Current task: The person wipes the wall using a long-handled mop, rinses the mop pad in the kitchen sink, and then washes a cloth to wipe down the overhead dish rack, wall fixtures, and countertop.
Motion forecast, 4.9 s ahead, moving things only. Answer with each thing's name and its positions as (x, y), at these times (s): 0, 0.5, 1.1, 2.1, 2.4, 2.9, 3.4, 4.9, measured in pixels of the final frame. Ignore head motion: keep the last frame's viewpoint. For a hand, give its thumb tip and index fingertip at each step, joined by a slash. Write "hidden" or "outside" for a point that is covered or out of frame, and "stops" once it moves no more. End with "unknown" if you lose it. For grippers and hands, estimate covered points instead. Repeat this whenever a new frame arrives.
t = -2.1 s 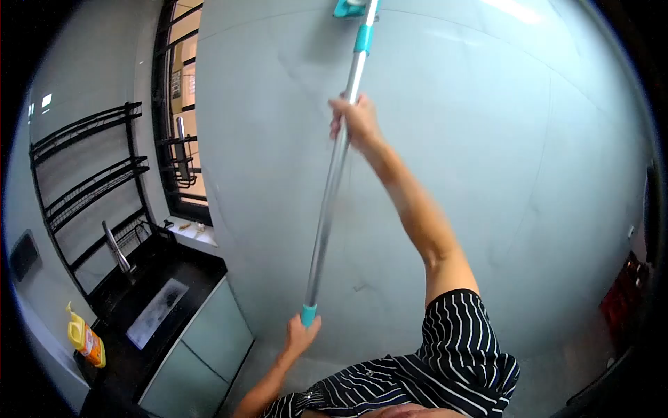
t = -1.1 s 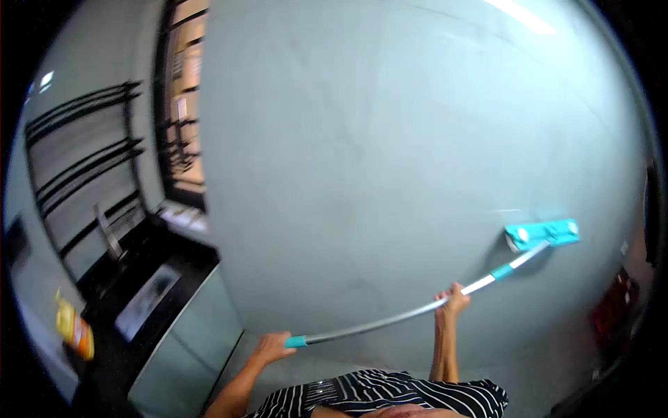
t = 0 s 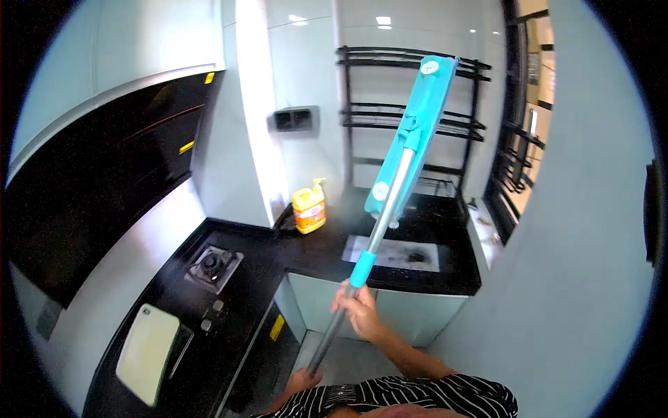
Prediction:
long-handled teal mop with blue pad: (388, 204) (310, 204) (328, 258) (391, 239) (395, 233) (402, 234) (397, 235) (405, 227)
left hand: (324, 377)/(315, 374) (294, 311)/(280, 293) (316, 271)/(314, 277) (380, 234)/(373, 247) (385, 228)/(379, 238) (392, 226)/(388, 235) (390, 223)/(386, 231) (384, 224)/(382, 232)
right hand: (341, 300)/(343, 284) (292, 322)/(295, 305) (296, 334)/(297, 328) (414, 199)/(415, 197) (421, 202)/(422, 200) (403, 225)/(407, 224) (395, 222)/(397, 222) (389, 225)/(391, 226)

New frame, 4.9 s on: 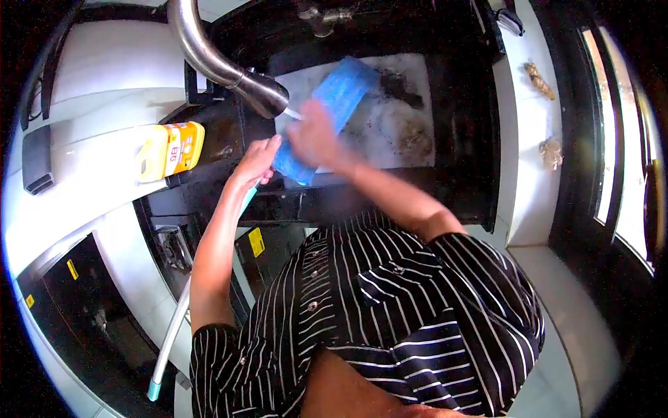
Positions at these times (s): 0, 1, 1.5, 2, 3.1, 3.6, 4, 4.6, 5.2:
long-handled teal mop with blue pad: (332, 104) (317, 142) (324, 129) (325, 109) (326, 103) (278, 164) (266, 180) (277, 173) (299, 138)
left hand: (278, 137)/(283, 154) (279, 157)/(285, 164) (283, 142)/(291, 157) (284, 121)/(280, 130) (270, 122)/(268, 127) (242, 187)/(240, 179) (237, 196)/(236, 186) (233, 211)/(234, 199) (270, 144)/(270, 149)
right hand: (293, 125)/(303, 107) (365, 73)/(356, 74) (358, 79)/(345, 80) (371, 71)/(357, 71) (269, 133)/(272, 112) (283, 133)/(290, 108) (261, 155)/(275, 124) (303, 92)/(322, 76) (314, 135)/(311, 116)

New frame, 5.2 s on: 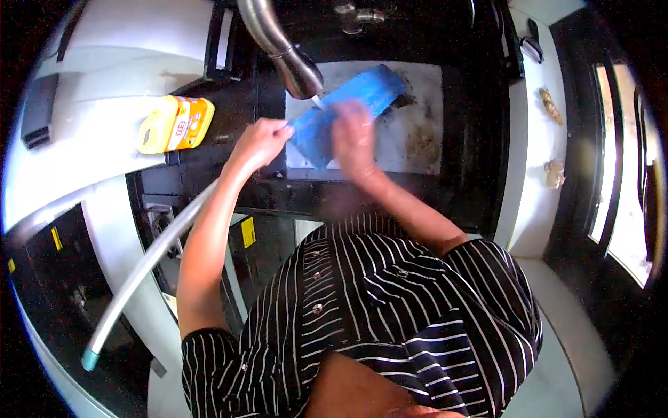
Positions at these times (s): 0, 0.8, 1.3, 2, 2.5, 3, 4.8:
long-handled teal mop with blue pad: (322, 127) (351, 104) (292, 151) (287, 179) (268, 193) (240, 212) (255, 253)
metal faucet handle: (374, 16) (374, 16) (374, 16) (374, 16) (351, 24) outside outside
left hand: (291, 129)/(289, 134) (296, 107)/(293, 118) (244, 175)/(246, 163) (234, 216)/(234, 204) (237, 233)/(235, 223) (237, 240)/(231, 226) (258, 250)/(253, 235)
right hand: (337, 127)/(339, 107) (295, 143)/(297, 108) (299, 117)/(295, 96) (351, 76)/(356, 84) (360, 26)/(376, 1) (311, 96)/(318, 96) (343, 96)/(356, 81)

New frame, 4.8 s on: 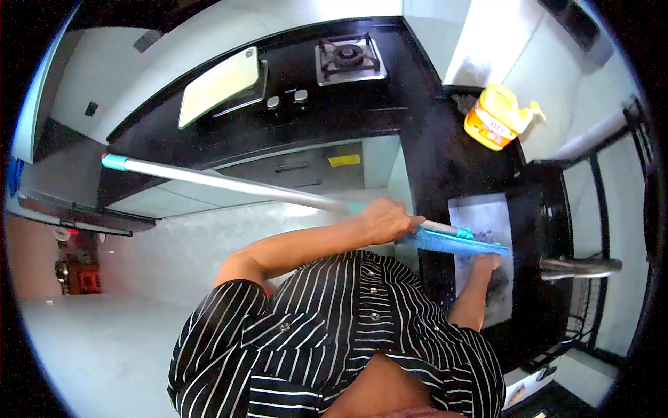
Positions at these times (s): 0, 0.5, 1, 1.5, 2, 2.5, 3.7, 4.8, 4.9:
long-handled teal mop with blue pad: (423, 235) (411, 217) (392, 182) (349, 185) (324, 179) (350, 189) (297, 155) hidden hidden
white cleaning cloth: hidden hidden hidden hidden hidden hidden (510, 288) (500, 263) (488, 259)
left hand: (410, 229)/(420, 220) (385, 195)/(382, 194) (339, 167)/(329, 174) (287, 178)/(280, 185) (256, 185)/(253, 187) (325, 206)/(319, 178) (362, 161)/(363, 135) (549, 248)/(541, 265) (537, 251)/(534, 264)
right hand: (484, 238)/(493, 243) (500, 226)/(496, 220) (460, 167)/(459, 169) (414, 160)/(413, 160) (386, 166)/(384, 168) (362, 184)/(357, 191) (513, 295)/(516, 297) (536, 262)/(540, 259) (536, 260)/(541, 257)

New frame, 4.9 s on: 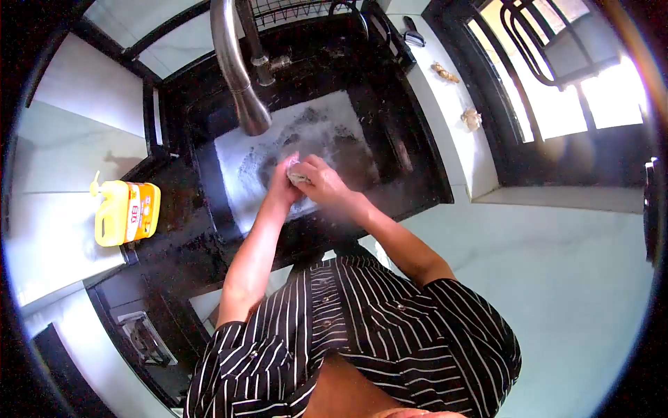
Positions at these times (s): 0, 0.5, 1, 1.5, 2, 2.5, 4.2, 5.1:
white cleaning cloth: (300, 176) (291, 152) (285, 154) (303, 157) (293, 156) hidden hidden hidden
left hand: (291, 152)/(307, 155) (270, 137)/(300, 136) (277, 146)/(292, 141) (279, 162)/(293, 165) (251, 187)/(264, 191) (228, 233)/(234, 230) (203, 268)/(207, 265) (229, 276)/(231, 274)
right hand: (299, 181)/(297, 169) (297, 148)/(296, 138) (280, 157)/(285, 152) (301, 158)/(304, 149) (309, 150)/(294, 167) unknown

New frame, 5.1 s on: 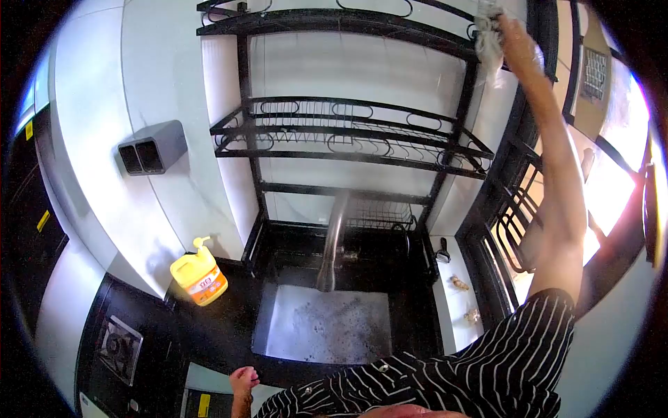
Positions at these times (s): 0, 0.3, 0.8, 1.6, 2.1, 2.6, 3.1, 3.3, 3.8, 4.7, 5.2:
white cleaning cloth: (488, 42) (516, 13) (428, 11) (508, 44) outside outside (469, 12) outside (462, 16) (522, 66) (463, 36)
left hand: (251, 367)/(251, 368) (254, 367)/(255, 368) (280, 370)/(275, 359) (277, 368)/(276, 359) (280, 371)/(274, 358) (277, 368)/(275, 357) (269, 362)/(274, 356) (271, 366)/(275, 358) (276, 370)/(273, 356) stops
right hand: (505, 33)/(505, 18) outside (412, 8)/(417, 12) (486, 21)/(490, 22) (374, 4)/(380, 8) outside outside outside (200, 17)/(191, 15) (521, 63)/(529, 58) (456, 39)/(467, 22)

